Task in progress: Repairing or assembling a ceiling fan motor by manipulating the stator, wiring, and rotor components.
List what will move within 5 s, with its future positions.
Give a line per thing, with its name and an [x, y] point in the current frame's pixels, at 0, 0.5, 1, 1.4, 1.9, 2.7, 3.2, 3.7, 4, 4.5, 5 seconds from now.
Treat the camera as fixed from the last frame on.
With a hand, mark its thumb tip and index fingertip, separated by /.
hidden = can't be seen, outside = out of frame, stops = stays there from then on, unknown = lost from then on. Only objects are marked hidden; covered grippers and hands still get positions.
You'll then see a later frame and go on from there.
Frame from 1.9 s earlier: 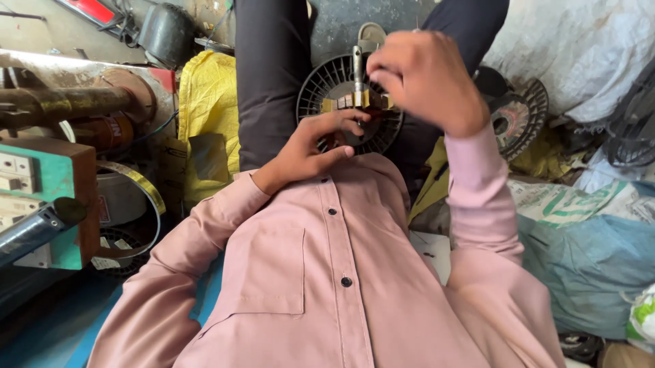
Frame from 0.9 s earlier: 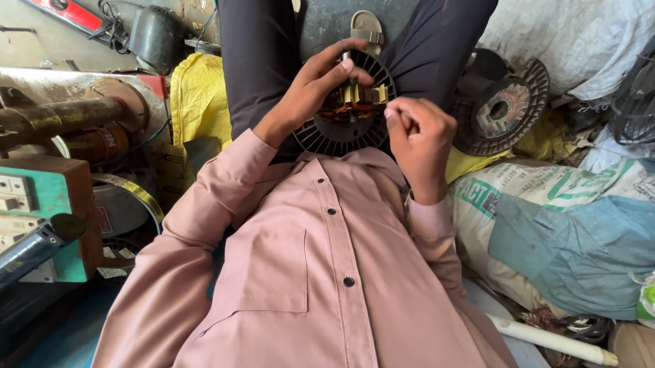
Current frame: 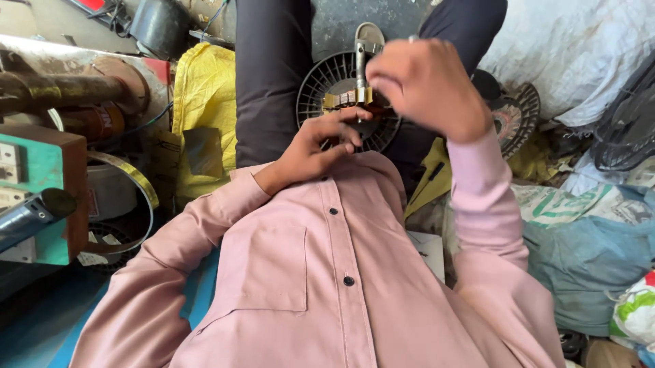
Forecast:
fan stator with copper coils and shaft: [358, 99] [369, 100] [365, 98] [364, 98] [365, 97] [365, 101] [377, 101] [371, 110] [357, 103] [369, 98] [373, 103]
left hand: [343, 152]/[353, 150] [359, 79]/[371, 56] [357, 66]/[368, 66] [353, 144]/[362, 139] [356, 121]/[362, 120] [373, 67]/[385, 69] [370, 121]/[378, 81] [369, 124]/[383, 88] [361, 113]/[359, 91] [375, 118]/[386, 67] [376, 115]/[396, 77]
right hand: [371, 76]/[381, 78] [381, 55]/[381, 52] [390, 123]/[390, 121] [370, 151]/[375, 149] [374, 65]/[376, 60] [398, 111]/[399, 110] [362, 148]/[363, 137] [364, 153]/[366, 146] [367, 153]/[370, 145] [365, 155]/[369, 142] [367, 158]/[368, 148]

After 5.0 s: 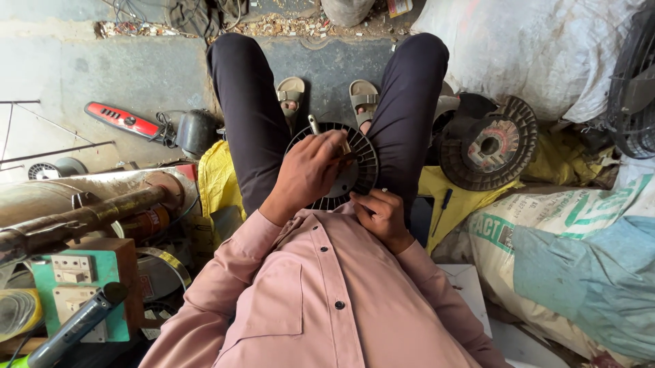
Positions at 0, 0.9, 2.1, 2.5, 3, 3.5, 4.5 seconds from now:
fan stator with copper coils and shaft: [336, 155] [327, 156] [326, 162] [326, 162] [324, 169] [326, 166] [309, 173]
left hand: [343, 164]/[345, 132] [336, 161]/[320, 140] [290, 173]/[278, 160] [276, 171]/[255, 148] [296, 162]/[300, 134] [323, 163]/[325, 133] [277, 140]/[321, 143]
right hand: [355, 201]/[352, 192] [355, 200]/[354, 194] [375, 175]/[374, 168] [379, 169]/[382, 164] [382, 171]/[383, 171] [381, 171]/[382, 171] [378, 213]/[383, 208]

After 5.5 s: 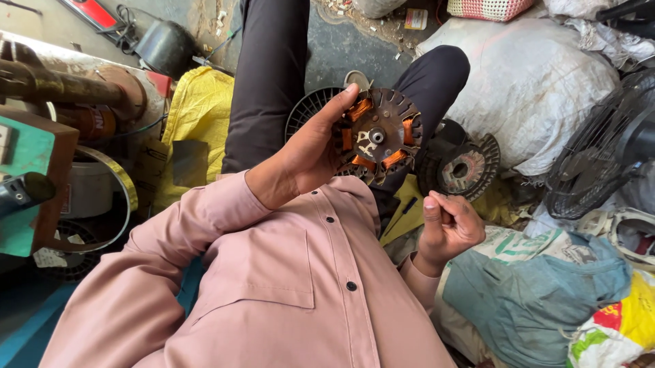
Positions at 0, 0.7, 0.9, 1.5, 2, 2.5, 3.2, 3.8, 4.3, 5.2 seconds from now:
fan stator with copper coils and shaft: [379, 133] [371, 114] stops
left hand: [351, 86]/[387, 107] [342, 71]/[374, 90] [341, 72]/[372, 92] [343, 74]/[374, 92] [346, 77]/[379, 98] [347, 77]/[378, 102] [347, 78]/[374, 99] [347, 79]/[373, 101] [346, 81]/[376, 100] [347, 87]/[376, 104]
right hand: [429, 194]/[436, 192] [427, 183]/[433, 181] [427, 181]/[433, 178] stops

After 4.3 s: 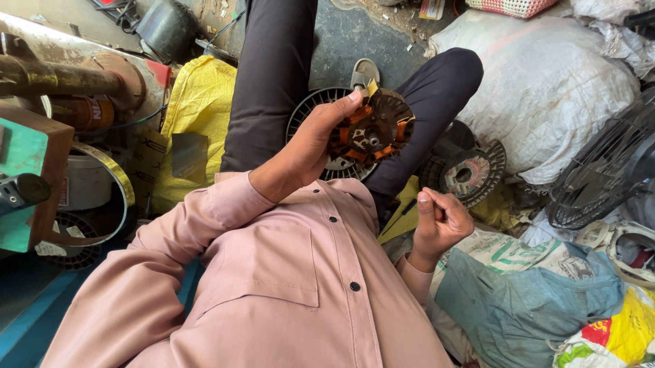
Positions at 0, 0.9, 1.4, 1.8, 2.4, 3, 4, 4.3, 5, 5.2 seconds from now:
fan stator with copper coils and shaft: [372, 127] [370, 130] [370, 131] [371, 131] [370, 130] [365, 130] [361, 117] [357, 119] [357, 125] [353, 125]
left hand: [352, 93]/[380, 111] [353, 100]/[380, 116] [354, 100]/[379, 116] [355, 101]/[378, 116] [358, 105]/[374, 119] [350, 96]/[371, 109] [360, 114]/[367, 113] [366, 129]/[354, 106] [352, 115]/[348, 107] [342, 100]/[351, 101]
right hand: [422, 190]/[428, 187] [425, 190]/[430, 188] [425, 190]/[430, 188] [425, 191]/[431, 189] [423, 190]/[428, 188] [418, 187]/[424, 186] [418, 175]/[453, 144] [392, 147]/[420, 111] [399, 139]/[396, 112] [395, 131]/[396, 122]

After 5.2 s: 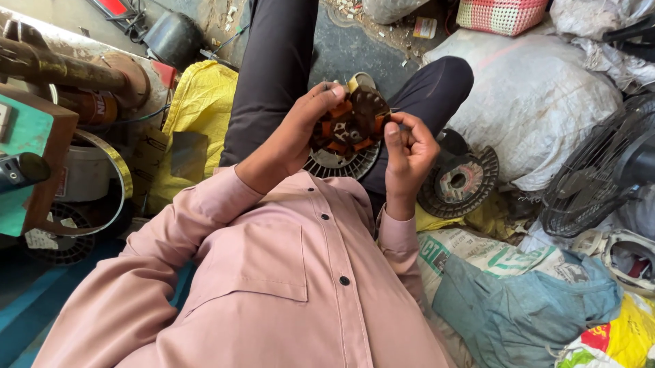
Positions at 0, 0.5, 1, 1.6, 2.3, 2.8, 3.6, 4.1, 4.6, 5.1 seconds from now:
fan stator with copper coils and shaft: [351, 121] [357, 120] [359, 132] [359, 152] [352, 141] [352, 141] [352, 141] [353, 136] [350, 140] [350, 142]
left hand: [339, 90]/[348, 93] [358, 113]/[350, 99] [372, 146]/[361, 102] [357, 175]/[369, 140] [337, 140]/[341, 126] [285, 97]/[280, 87] [282, 95]/[279, 85] [365, 119]/[374, 91] [359, 115]/[367, 95] [360, 118]/[364, 101]
right hand: [390, 123]/[392, 116] [379, 133]/[388, 134] [380, 156]/[383, 144] [387, 174]/[387, 159] [391, 176]/[388, 170] [392, 181]/[393, 179] [385, 182]/[386, 181] stops

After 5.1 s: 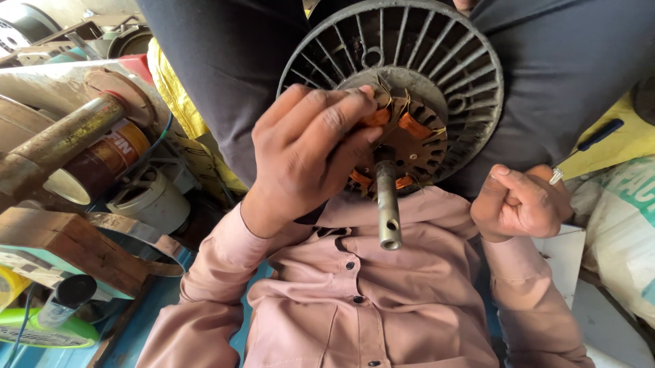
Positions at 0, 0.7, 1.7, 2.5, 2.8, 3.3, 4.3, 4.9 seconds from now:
fan stator with copper coils and shaft: [389, 145] [394, 144] [393, 156] [394, 155] [394, 152] [394, 150] [393, 151] [391, 172]
left hand: [377, 126]/[366, 98] [360, 191]/[343, 171] [373, 211]/[365, 189] [352, 189]/[367, 189] [351, 198]/[370, 188] [348, 189]/[370, 186] [389, 181]/[406, 187] [385, 114]/[404, 105]
right hand: [503, 162]/[501, 168] [505, 164]/[510, 169] [508, 167]/[510, 170] [508, 167]/[508, 171] [510, 166]/[510, 169] [511, 168]/[510, 169] [509, 166]/[506, 170] [493, 218]/[499, 211]

